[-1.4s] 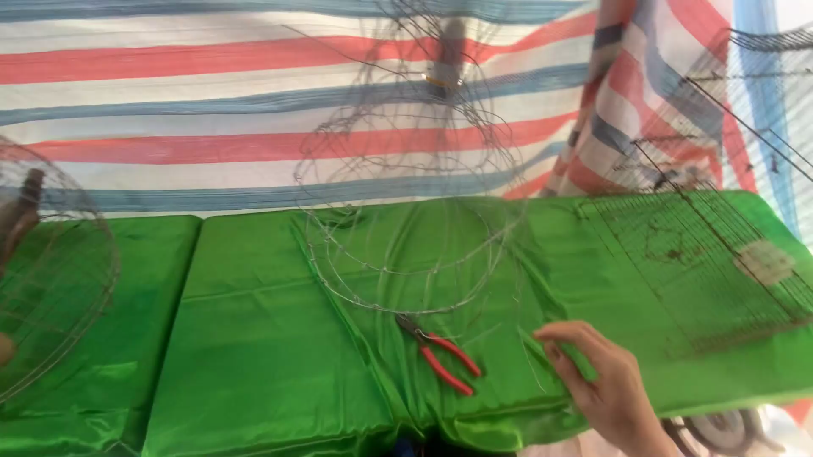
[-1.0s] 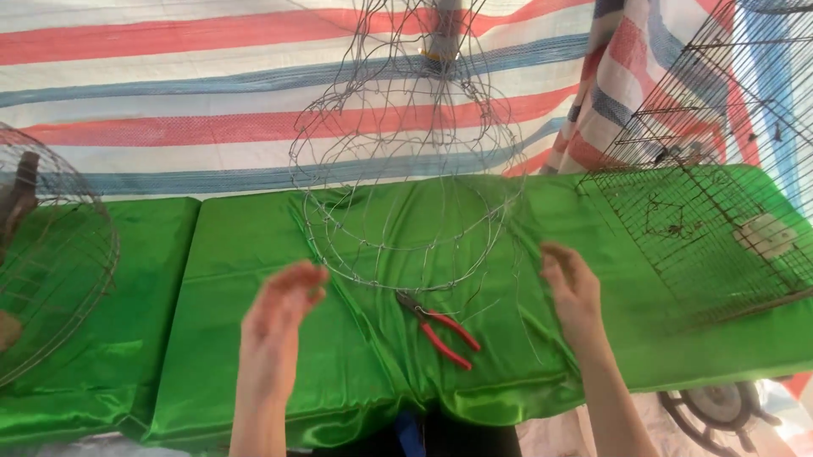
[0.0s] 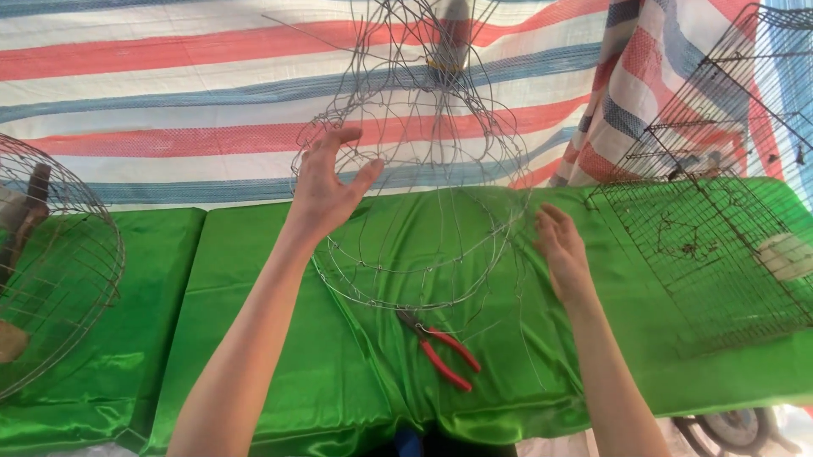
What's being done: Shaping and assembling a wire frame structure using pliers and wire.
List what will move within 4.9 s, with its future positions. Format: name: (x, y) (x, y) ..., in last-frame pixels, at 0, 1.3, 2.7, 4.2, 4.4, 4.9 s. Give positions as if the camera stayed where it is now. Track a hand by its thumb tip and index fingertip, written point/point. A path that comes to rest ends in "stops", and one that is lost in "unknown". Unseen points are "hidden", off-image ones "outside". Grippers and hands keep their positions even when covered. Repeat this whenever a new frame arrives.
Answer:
red-handled pliers: (433, 343) (433, 351) (425, 357) (610, 301) stops
dome-shaped silver wire frame: (413, 171) (409, 189) (410, 181) stops
left hand: (383, 162)/(361, 132) (329, 260)/(328, 240) (350, 253)/(339, 232) stops
right hand: (539, 218)/(541, 205) (472, 380)/(472, 365) (443, 368)/(450, 361) (648, 310)/(636, 320) (644, 311)/(632, 319) (642, 307)/(630, 317)

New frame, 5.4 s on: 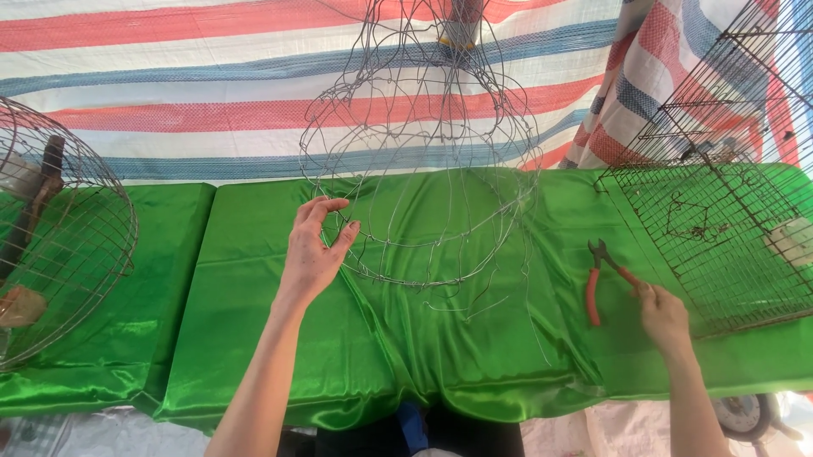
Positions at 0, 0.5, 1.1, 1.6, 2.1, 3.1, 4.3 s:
red-handled pliers: (608, 274) (608, 274) (600, 289) stops
dome-shaped silver wire frame: (418, 152) (419, 152) (419, 154) (421, 149) (421, 149) (425, 151) (439, 159)
left hand: (356, 225)/(347, 206) (357, 225)/(347, 206) (357, 225)/(347, 205) (325, 196)/(319, 179) (301, 122)/(311, 138) (313, 140)/(309, 126) (301, 163)/(290, 112)
right hand: (644, 286)/(632, 296) (641, 288)/(631, 295) (624, 276)/(634, 269) (572, 121)/(566, 124) (547, 105)/(537, 120) (529, 147)/(538, 124) (565, 146)/(569, 123)

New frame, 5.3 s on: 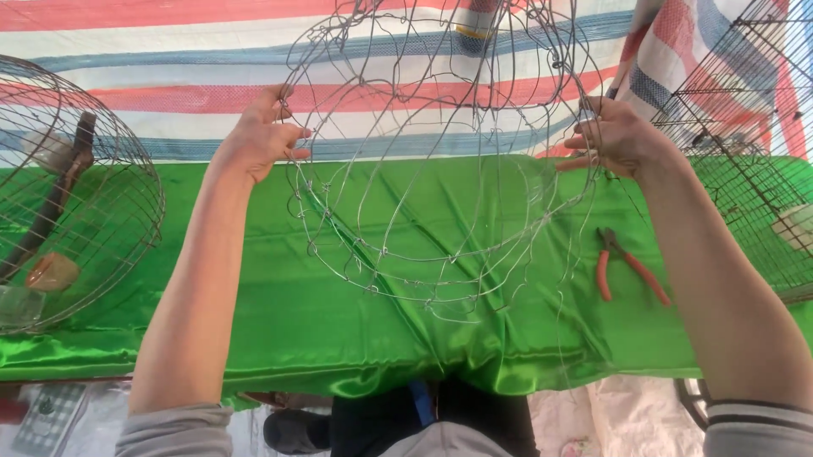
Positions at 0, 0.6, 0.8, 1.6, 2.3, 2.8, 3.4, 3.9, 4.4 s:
dome-shaped silver wire frame: (442, 140) (460, 159) (459, 162) (457, 170) (458, 171) (452, 174) (451, 176) (455, 158) (431, 158)
left hand: (300, 137)/(297, 91) (340, 169)/(333, 135) (339, 174)/(336, 144) (290, 189)/(284, 175) (260, 275)/(228, 256) (234, 362)/(208, 339) (317, 224)/(323, 215) (302, 218)/(319, 204) (306, 206)/(319, 197)
right hand: (582, 126)/(580, 108) (575, 168)/(579, 142) (573, 175)/(571, 151) (566, 180)/(576, 156) (566, 186)/(570, 164) (566, 190)/(568, 165) (572, 198)/(573, 172) (582, 169)/(577, 144) (545, 174)/(547, 147)

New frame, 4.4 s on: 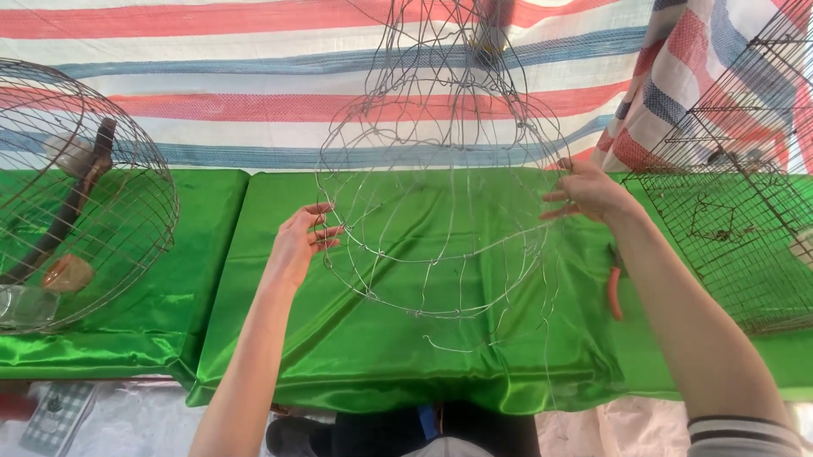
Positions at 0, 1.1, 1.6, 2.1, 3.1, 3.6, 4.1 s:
dome-shaped silver wire frame: (442, 171) (440, 174) (444, 172) (458, 154) (453, 207) (454, 217) (460, 227)
left hand: (316, 216)/(329, 207) (296, 250)/(274, 233) (323, 191)/(349, 196) (306, 164)/(338, 173) (303, 227)/(337, 238) (301, 212)/(278, 204) (324, 202)/(338, 205)
right hand: (557, 189)/(559, 162) (557, 188)/(555, 166) (561, 188)/(558, 168) (594, 162)/(590, 151) (578, 209)/(576, 184) (573, 204)/(577, 185) (580, 210)/(576, 190)

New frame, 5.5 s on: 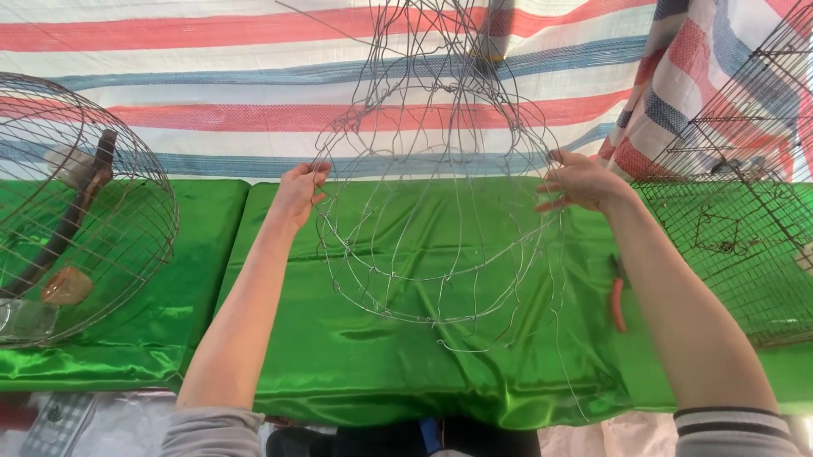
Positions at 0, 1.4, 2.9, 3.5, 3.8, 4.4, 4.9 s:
left hand: (326, 180)/(330, 164) (319, 184)/(321, 172) (326, 185)/(322, 169) (318, 182)/(312, 167) (312, 191)/(301, 173) (305, 192)/(310, 193) (286, 192)/(291, 190)
right hand: (546, 181)/(553, 154) (564, 319)/(545, 307) (563, 322)/(525, 337) (569, 277)/(541, 286) (579, 235)/(564, 232) (557, 216)/(544, 214) (576, 211)/(561, 208)

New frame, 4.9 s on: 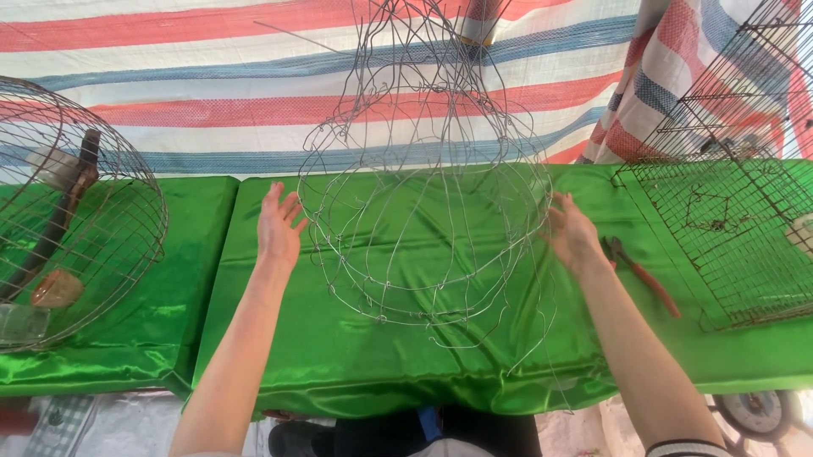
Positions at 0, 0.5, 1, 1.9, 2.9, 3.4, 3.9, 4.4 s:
left hand: (275, 184)/(281, 183) (310, 161)/(288, 141) (314, 167)/(290, 145) (357, 305)/(350, 303) (412, 337)/(405, 316) (408, 323)/(414, 310) (413, 314)/(415, 311) (407, 320)/(414, 321)
right hand: (569, 194)/(554, 192) (569, 133)/(555, 116) (584, 178)/(573, 164) (580, 251)/(568, 240) (468, 345)/(451, 326) (461, 291)/(454, 298) (457, 286)/(451, 295) (446, 306)/(445, 308)

